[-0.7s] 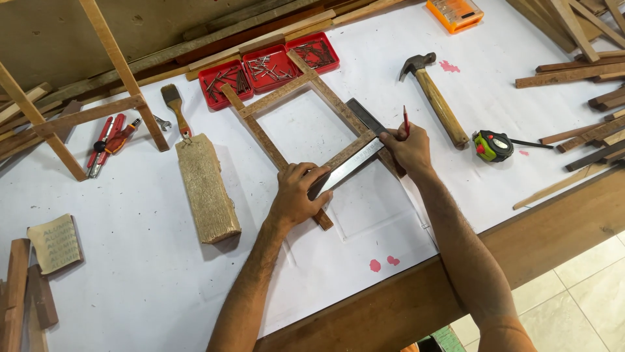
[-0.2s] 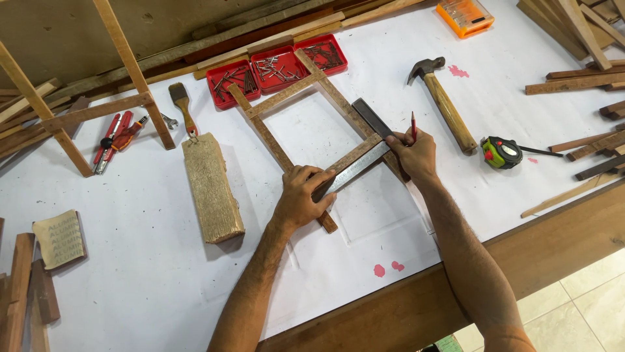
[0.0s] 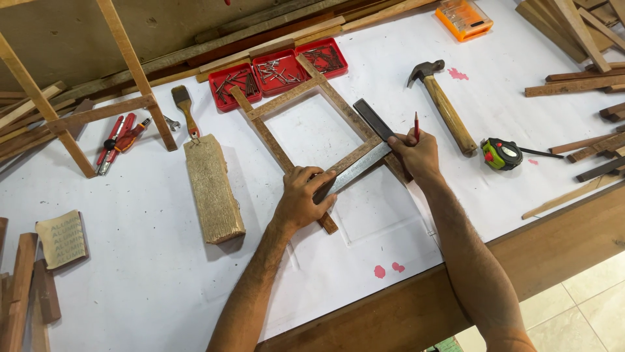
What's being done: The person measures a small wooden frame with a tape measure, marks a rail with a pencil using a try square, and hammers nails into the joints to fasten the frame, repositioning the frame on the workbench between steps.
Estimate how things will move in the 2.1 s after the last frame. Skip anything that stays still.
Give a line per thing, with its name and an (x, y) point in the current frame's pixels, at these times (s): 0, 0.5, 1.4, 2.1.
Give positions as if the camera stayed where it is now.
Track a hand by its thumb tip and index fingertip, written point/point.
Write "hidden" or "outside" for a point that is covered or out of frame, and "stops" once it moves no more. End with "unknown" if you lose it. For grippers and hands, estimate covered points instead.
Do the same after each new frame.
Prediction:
steel try square with black handle: (370, 155) (355, 131) (351, 132) (350, 137)
red pencil: (416, 129) (403, 102) (396, 103) (396, 107)
left hand: (335, 199)/(332, 174) (313, 175)/(312, 159) (303, 169)/(303, 162) (302, 168)/(303, 165)
right hand: (391, 137)/(413, 144) (378, 114)/(398, 118) (378, 118)/(393, 115) (376, 125)/(394, 122)

